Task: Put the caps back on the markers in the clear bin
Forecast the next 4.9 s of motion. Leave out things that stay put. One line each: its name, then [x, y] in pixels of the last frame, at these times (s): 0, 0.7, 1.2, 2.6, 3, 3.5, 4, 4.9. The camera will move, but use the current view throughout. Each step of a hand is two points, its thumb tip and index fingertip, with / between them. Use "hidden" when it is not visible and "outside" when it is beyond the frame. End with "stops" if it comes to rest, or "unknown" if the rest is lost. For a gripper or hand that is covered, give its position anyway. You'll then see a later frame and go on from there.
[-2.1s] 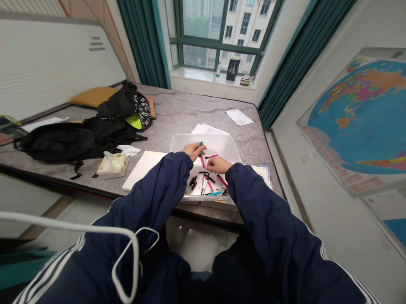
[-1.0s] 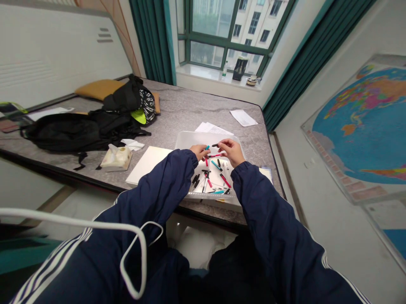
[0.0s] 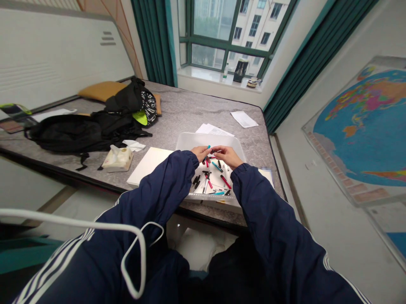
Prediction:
teal marker barrel: [208, 148] [209, 150] [209, 151] [211, 150] [210, 151] [211, 150] [210, 154] [214, 154]
black marker cap: [213, 151] [219, 143] [216, 146] [216, 148] [214, 150] hidden hidden hidden
left hand: [212, 149]/[213, 154] [213, 152]/[214, 153] [212, 154]/[213, 156] [211, 152]/[211, 154] [211, 152]/[211, 156] [214, 152]/[212, 155] [216, 155]/[214, 154] [218, 157]/[219, 159]
right hand: [213, 155]/[211, 151] [217, 146]/[220, 141] [217, 147]/[220, 144] [218, 144]/[219, 151] [215, 148]/[218, 154] [215, 148]/[220, 157] [215, 148]/[220, 158] [214, 148]/[218, 154]

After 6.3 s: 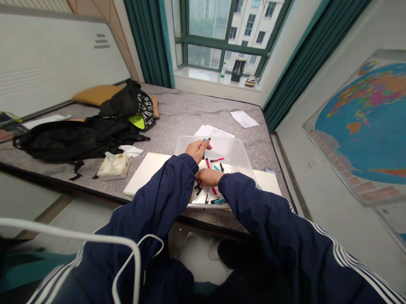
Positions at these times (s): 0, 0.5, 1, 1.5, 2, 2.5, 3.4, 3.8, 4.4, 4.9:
teal marker barrel: [205, 140] [203, 140] [207, 149] [206, 149] [208, 150] [208, 150] [210, 149] stops
black marker cap: [209, 139] [207, 138] [210, 146] [209, 145] [210, 148] hidden hidden hidden hidden hidden
black marker tip section: hidden hidden [225, 135] [220, 136] [227, 135] [214, 140] [215, 144] [214, 146] [215, 149] [214, 150]
left hand: [209, 140]/[211, 148] [208, 140]/[209, 148] [213, 151]/[211, 154] [212, 152]/[210, 154] [214, 154]/[211, 157] [214, 153]/[212, 157] [215, 153]/[213, 157] [216, 154]/[214, 157] [215, 155]/[214, 158] [215, 156]/[211, 160]
right hand: [202, 187]/[198, 184] [204, 177]/[202, 175] [219, 141]/[221, 140] [216, 143]/[215, 142] [222, 138]/[222, 138] [211, 148]/[209, 147] [217, 142]/[214, 138] [216, 143]/[213, 141] [213, 145]/[218, 146] [211, 146]/[217, 148]

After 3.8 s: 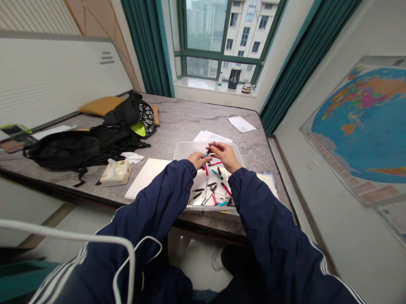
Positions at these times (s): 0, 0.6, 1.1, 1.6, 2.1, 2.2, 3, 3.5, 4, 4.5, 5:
left hand: [212, 158]/[211, 161] [211, 159]/[211, 162] [212, 160]/[208, 164] [209, 161]/[205, 162] [208, 160]/[206, 161] [209, 160]/[207, 161] [207, 161]/[206, 159] [206, 159]/[205, 157] [209, 157]/[208, 158] [216, 159]/[213, 158] [209, 153]/[206, 149]
right hand: [211, 147]/[209, 145] [209, 149]/[213, 150] [207, 150]/[213, 152] [210, 148]/[214, 156] [211, 149]/[214, 159] [211, 148]/[215, 160] [210, 150]/[217, 160] [208, 153]/[210, 155] [218, 142]/[214, 148] [211, 150]/[210, 152] [211, 157]/[211, 157]

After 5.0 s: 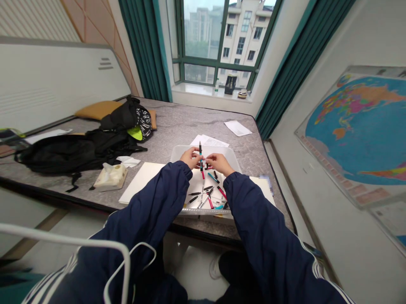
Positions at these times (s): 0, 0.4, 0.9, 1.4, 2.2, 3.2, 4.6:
teal marker barrel: [201, 158] [201, 160] [196, 162] [199, 159] [203, 154] [210, 157] [206, 157]
black marker tip section: [200, 148] [202, 152] [200, 156] [200, 164] [201, 164] [204, 160] [199, 160]
left hand: [205, 156]/[202, 153] [204, 160]/[201, 157] [200, 162]/[202, 160] [200, 167]/[206, 167] [200, 164]/[208, 160] [202, 163]/[207, 158] [197, 162]/[203, 158]
right hand: [206, 160]/[206, 160] [210, 182]/[212, 181] [205, 190]/[208, 186] [221, 194]/[219, 190] [220, 191]/[218, 191] [221, 151]/[222, 150] [216, 155]/[214, 153]

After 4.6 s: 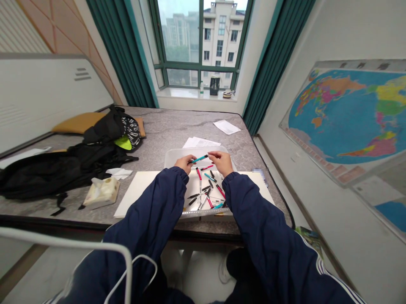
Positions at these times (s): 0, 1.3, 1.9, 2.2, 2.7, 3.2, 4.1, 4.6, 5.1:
black marker tip section: [193, 162] [195, 167] [194, 168] [194, 167] [195, 167] [195, 166] [199, 171] [198, 161] [196, 155]
left hand: [191, 165]/[197, 160] [192, 171]/[197, 167] [191, 171]/[197, 167] [191, 171]/[196, 167] [192, 171]/[197, 166] [194, 171]/[198, 166] [201, 173]/[201, 170] [199, 164]/[198, 160] [199, 158]/[196, 156]
right hand: [209, 156]/[207, 154] [207, 158]/[208, 166] [209, 155]/[209, 163] [206, 160]/[209, 168] [208, 157]/[211, 166] [209, 157]/[211, 165] [205, 157]/[207, 157] [214, 151]/[217, 151] [214, 150]/[216, 153]

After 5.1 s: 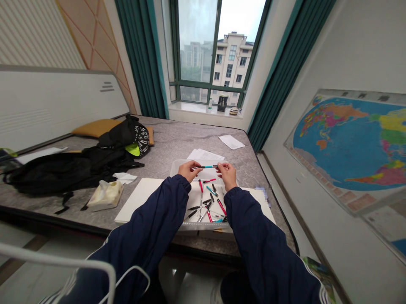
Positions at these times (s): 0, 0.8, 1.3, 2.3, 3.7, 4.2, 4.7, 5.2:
teal marker barrel: [207, 167] [200, 181] [194, 191] stops
black marker tip section: [200, 167] [199, 188] [193, 201] [193, 201] hidden hidden hidden hidden
left hand: [203, 170]/[200, 167] [204, 170]/[201, 170] [195, 176]/[194, 175] [191, 164]/[196, 171] [202, 178]/[204, 180] [202, 178]/[203, 182] [199, 196]/[198, 197] [193, 213]/[192, 208]
right hand: [218, 163]/[220, 167] [202, 183]/[201, 183] [208, 181]/[207, 183] [203, 188]/[205, 191] [199, 222]/[195, 224] [202, 206]/[200, 209] [211, 204]/[209, 202] [208, 203]/[206, 202]

